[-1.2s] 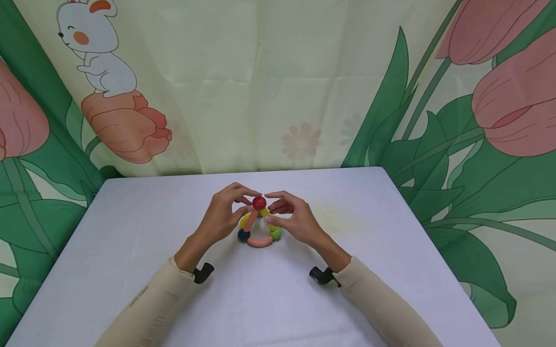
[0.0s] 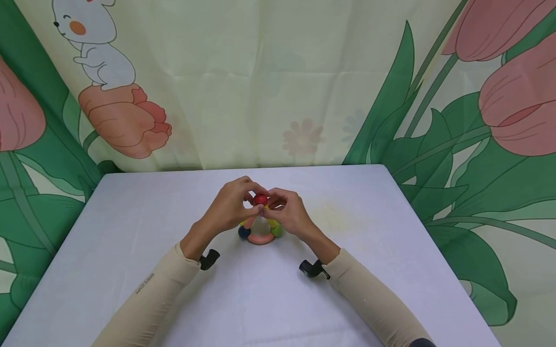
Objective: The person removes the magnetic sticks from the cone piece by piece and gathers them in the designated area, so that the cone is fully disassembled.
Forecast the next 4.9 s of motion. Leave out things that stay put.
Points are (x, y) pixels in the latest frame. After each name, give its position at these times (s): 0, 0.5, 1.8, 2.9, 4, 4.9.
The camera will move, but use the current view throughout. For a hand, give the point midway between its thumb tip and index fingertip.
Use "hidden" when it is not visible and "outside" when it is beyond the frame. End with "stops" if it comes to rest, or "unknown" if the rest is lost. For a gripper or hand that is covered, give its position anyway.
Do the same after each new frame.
red magnetic ball: (261, 200) (260, 200) (249, 197) (206, 196) (170, 191) (171, 190)
left hand: (267, 203) (265, 204) (253, 197) (207, 195) (171, 190) (173, 190)

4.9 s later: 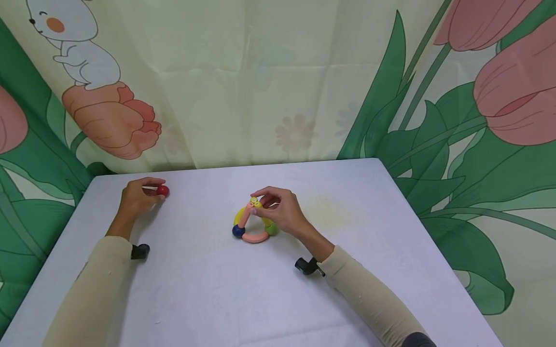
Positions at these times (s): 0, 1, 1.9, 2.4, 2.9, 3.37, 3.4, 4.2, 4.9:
straight pink magnetic stick: (245, 217) (245, 217) (246, 217) (245, 217) (245, 217) (242, 216) (242, 216) (223, 224) (216, 235)
left hand: (165, 190) (164, 192) (186, 190) (243, 210) (253, 207) (250, 208) (249, 208) (217, 219) (203, 239)

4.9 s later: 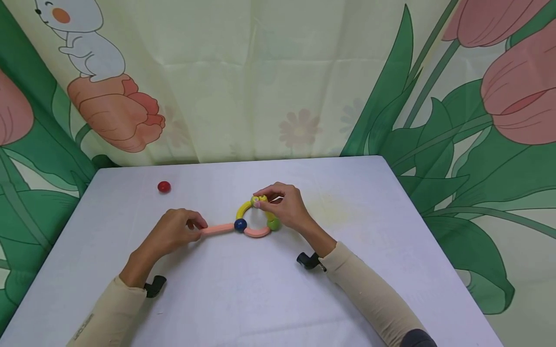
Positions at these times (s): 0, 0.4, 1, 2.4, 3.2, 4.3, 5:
straight yellow magnetic stick: (256, 200) (256, 201) (256, 200) (256, 208) (259, 216) stops
straight yellow magnetic stick: (269, 214) (270, 214) (268, 213) (271, 211) (274, 212) (292, 214) (294, 222)
left hand: (205, 233) (206, 235) (239, 206) (257, 216) (261, 229) stops
right hand: (256, 201) (257, 201) (256, 200) (263, 201) (268, 204) (301, 213) (306, 223)

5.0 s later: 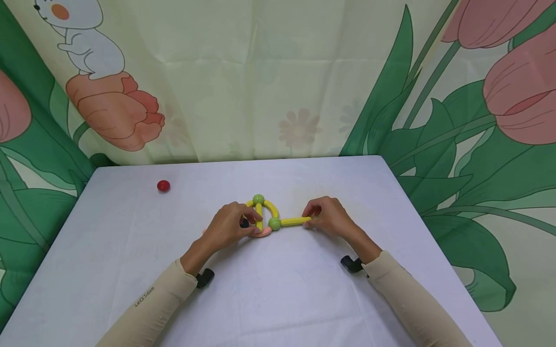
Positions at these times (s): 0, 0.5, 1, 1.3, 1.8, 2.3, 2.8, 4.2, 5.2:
straight pink magnetic stick: hidden hidden (228, 228) (222, 229) (224, 234) (223, 235) (223, 234) (162, 236) (142, 238)
left hand: (263, 228) (259, 226) (236, 225) (224, 231) (225, 237) (221, 238) (221, 236) (159, 238) (139, 239)
right hand: (307, 223) (301, 220) (281, 217) (269, 218) (251, 226) (245, 229) stops

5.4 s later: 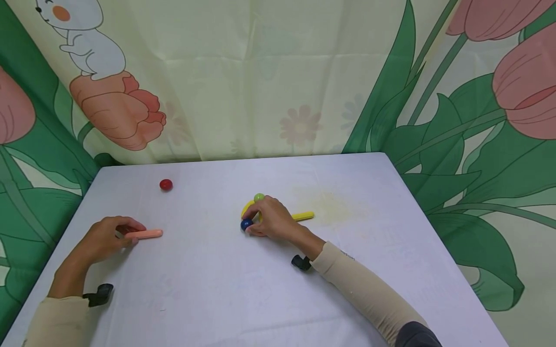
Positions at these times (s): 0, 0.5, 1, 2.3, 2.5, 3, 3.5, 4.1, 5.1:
straight yellow magnetic stick: (261, 217) (261, 217) (261, 217) (263, 216) (263, 216) (255, 213) (246, 211) (246, 211) (221, 214)
left hand: (143, 236) (150, 232) (186, 224) (268, 227) (269, 227) (255, 222) (243, 219) (241, 218) (212, 217)
right hand: (247, 227) (247, 227) (251, 220) (261, 197) stops

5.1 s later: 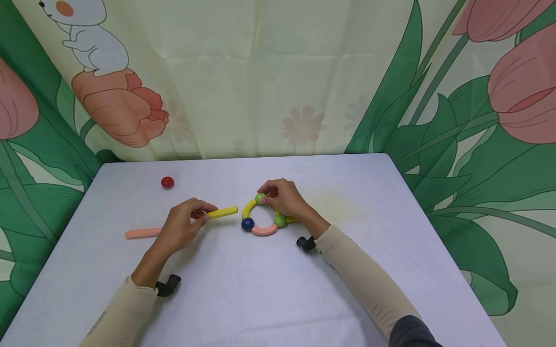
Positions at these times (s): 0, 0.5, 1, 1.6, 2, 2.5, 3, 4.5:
straight yellow magnetic stick: (222, 212) (194, 217) (162, 231) (144, 244) stops
left hand: (214, 215) (185, 219) (153, 233) (131, 246) (129, 247) (129, 247) (131, 247) (258, 217)
right hand: (261, 198) (261, 198) (261, 198) (261, 198) (261, 198) (261, 198) (261, 198) (291, 207)

